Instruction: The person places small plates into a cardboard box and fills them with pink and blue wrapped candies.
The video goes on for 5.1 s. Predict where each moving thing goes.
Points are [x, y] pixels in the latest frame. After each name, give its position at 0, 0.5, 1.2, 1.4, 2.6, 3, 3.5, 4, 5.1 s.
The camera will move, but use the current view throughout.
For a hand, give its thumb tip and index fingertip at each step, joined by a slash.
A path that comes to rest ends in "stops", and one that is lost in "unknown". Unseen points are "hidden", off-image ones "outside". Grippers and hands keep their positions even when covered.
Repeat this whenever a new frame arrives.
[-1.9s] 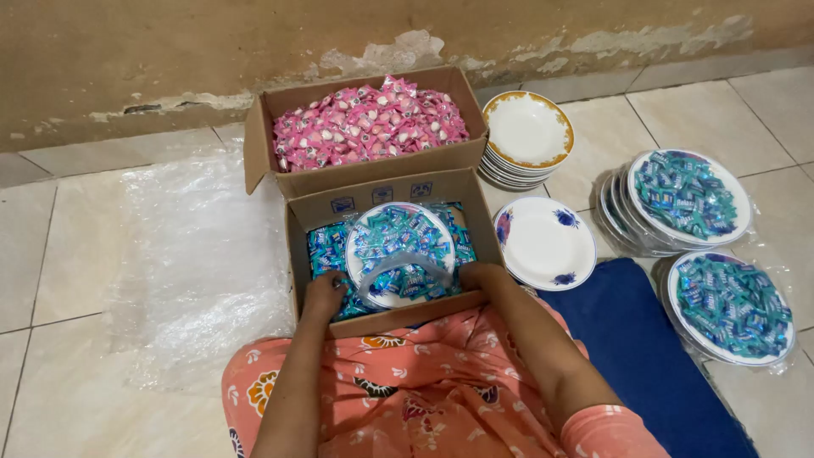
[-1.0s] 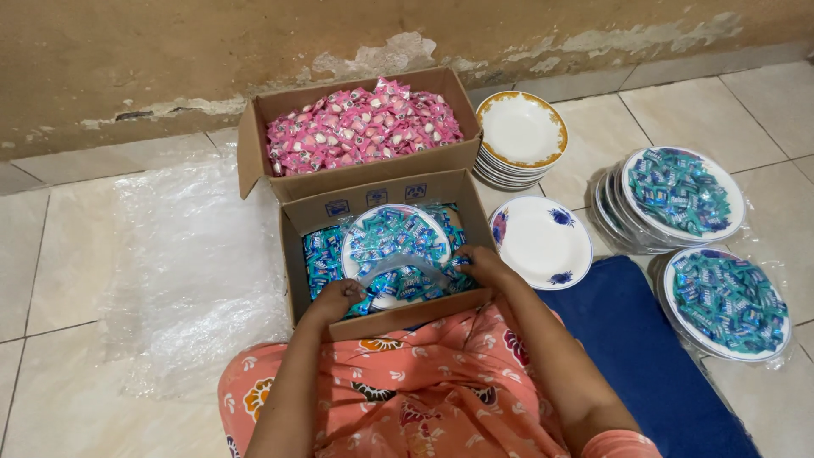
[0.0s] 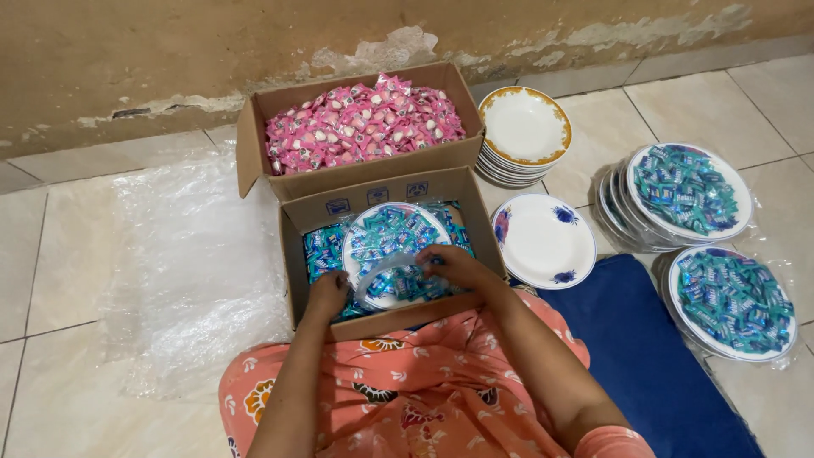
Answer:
left hand: [346, 283]/[348, 277] [352, 322]/[343, 317] [337, 316]/[335, 310] [337, 317]/[333, 313] [394, 286]/[400, 265] [369, 268]/[378, 256] [342, 322]/[340, 311] [338, 303]/[337, 306] [356, 289]/[366, 278]
right hand: [423, 269]/[415, 262] [462, 298]/[464, 292] [464, 272]/[455, 272] [458, 271]/[451, 265] [413, 275]/[409, 263] [423, 268]/[406, 258] [454, 299]/[458, 289] [461, 280]/[463, 278] [437, 271]/[439, 270]

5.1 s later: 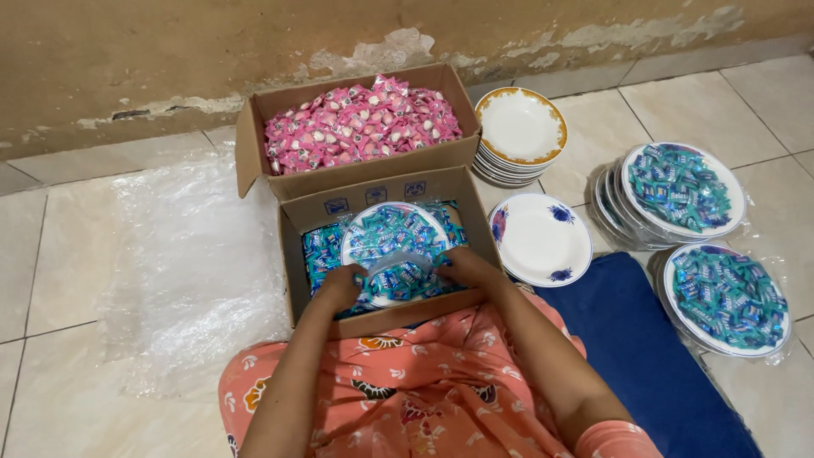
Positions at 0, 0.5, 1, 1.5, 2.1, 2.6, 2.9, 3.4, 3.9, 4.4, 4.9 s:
left hand: [356, 288]/[365, 276] [403, 294]/[397, 264] [345, 307]/[336, 276] [338, 300]/[337, 304] [330, 298]/[335, 301] [334, 293]/[339, 282] [359, 278]/[358, 275] [372, 290]/[374, 280] stops
right hand: [436, 269]/[439, 269] [407, 285]/[407, 266] [454, 257]/[455, 255] [457, 283]/[458, 280] [466, 268]/[456, 258] [458, 260]/[457, 254] [433, 273]/[432, 269] [409, 291]/[400, 291] [393, 293]/[391, 290] [368, 293]/[368, 286] [398, 296]/[392, 297]

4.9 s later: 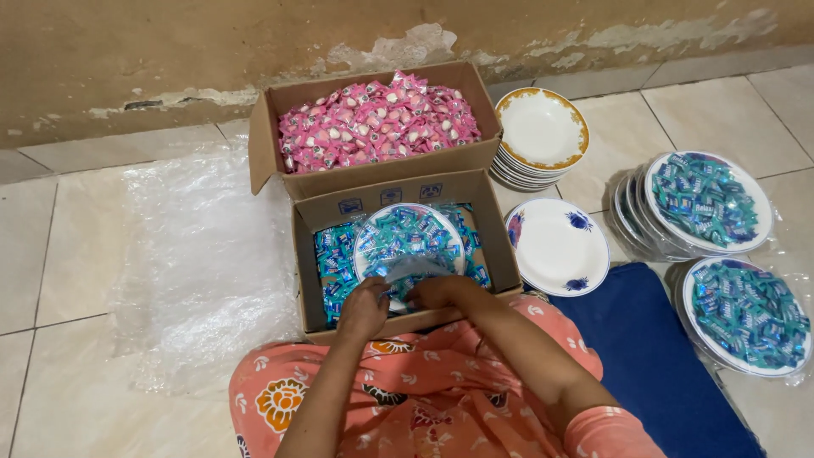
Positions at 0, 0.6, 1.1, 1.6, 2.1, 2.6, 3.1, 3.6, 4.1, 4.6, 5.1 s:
left hand: [385, 298]/[390, 290] [385, 301]/[391, 291] [360, 287]/[358, 276] [350, 318]/[345, 315] [337, 294]/[335, 299] [344, 299]/[351, 289] [388, 293]/[385, 282] [385, 282]/[386, 279] [354, 317]/[354, 311] [349, 310]/[346, 306] [350, 296]/[345, 292]
right hand: [411, 302]/[404, 302] [420, 306]/[417, 306] [448, 254]/[444, 259] [465, 294]/[459, 281] [478, 283]/[471, 278] [475, 268]/[471, 264] [434, 283]/[426, 277] [459, 262]/[456, 261] [466, 304]/[474, 294] [469, 291]/[473, 286] [461, 274]/[463, 273]

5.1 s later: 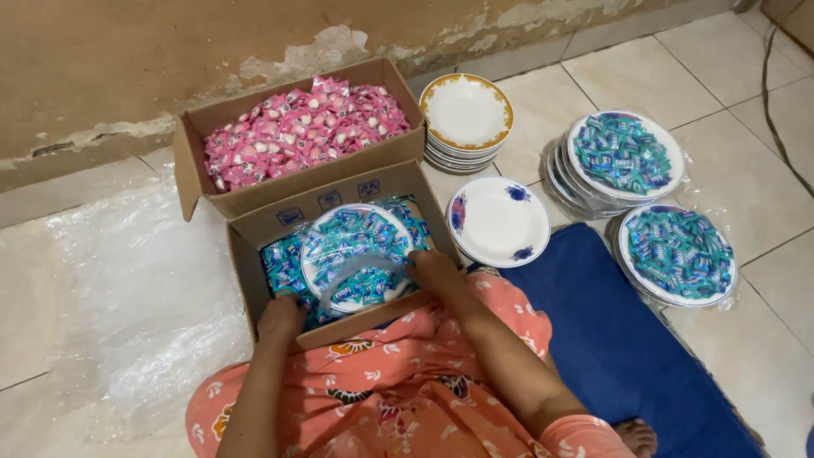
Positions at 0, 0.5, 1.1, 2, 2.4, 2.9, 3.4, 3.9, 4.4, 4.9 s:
white plate of blue candies in a clear bag: [357, 257] [357, 257] [360, 259] [351, 262] [352, 264] [346, 273] [341, 277] [337, 279] [332, 281] [350, 276]
left hand: [303, 307]/[299, 304] [350, 297]/[350, 282] [329, 314]/[330, 305] [299, 310]/[299, 307] [307, 333]/[310, 316] [306, 343]/[305, 337] [277, 365]/[279, 360] [285, 386]/[281, 377] [281, 412]/[290, 406] [307, 283]/[312, 290]
right hand: [407, 265]/[410, 264] [384, 270]/[378, 264] [404, 282]/[404, 275] [419, 270]/[418, 260] [426, 288]/[418, 279] [418, 313]/[418, 299] [442, 312]/[433, 297] [460, 329]/[440, 318] [468, 323]/[441, 320] [470, 325]/[449, 329]

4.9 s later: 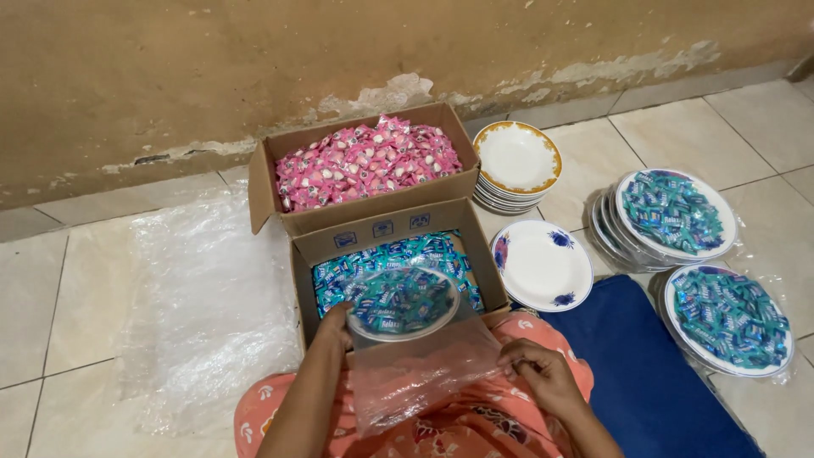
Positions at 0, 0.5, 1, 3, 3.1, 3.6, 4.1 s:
white plate of blue candies in a clear bag: [402, 303] [404, 295] [433, 307] [412, 360] [418, 355] [636, 346] [757, 324]
left hand: [354, 304]/[358, 312] [351, 297]/[348, 294] [360, 296]/[362, 282] [324, 382]/[316, 377] [337, 363]/[350, 351] [364, 322]/[344, 304] [352, 324]/[339, 314]
right hand: [520, 365]/[499, 366] [525, 366]/[519, 363] [483, 360]/[474, 351] [482, 371]/[450, 349] [489, 379]/[455, 356] [671, 406]/[666, 384] [763, 368]/[768, 351]

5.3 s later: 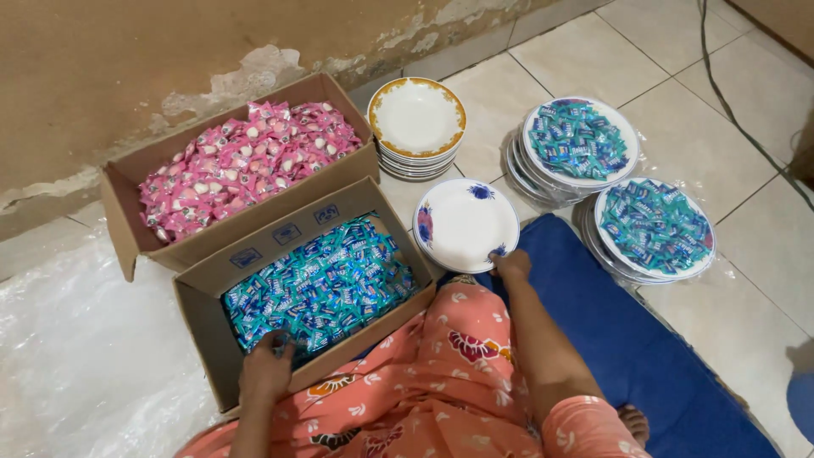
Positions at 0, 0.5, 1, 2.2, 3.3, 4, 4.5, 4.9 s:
white plate with blue flowers: [466, 225] [468, 227] [462, 221] [442, 244] [440, 296] [366, 371] [356, 358] [337, 362]
clear plastic bag: hidden hidden hidden [94, 367] [174, 190] [256, 246] [249, 261] [261, 269]
left hand: [290, 342]/[285, 334] [290, 344]/[284, 335] [297, 347]/[288, 338] [116, 433]/outside [145, 292]/[159, 293] [262, 307]/[266, 302] [278, 331]/[279, 319] [310, 351]/[314, 337]
right hand: [490, 255]/[497, 265] [501, 253]/[508, 258] [501, 237]/[508, 230] [482, 280]/[495, 265] [507, 323]/[509, 289] [450, 362]/[448, 331] [443, 356]/[445, 327] [421, 360]/[426, 330]

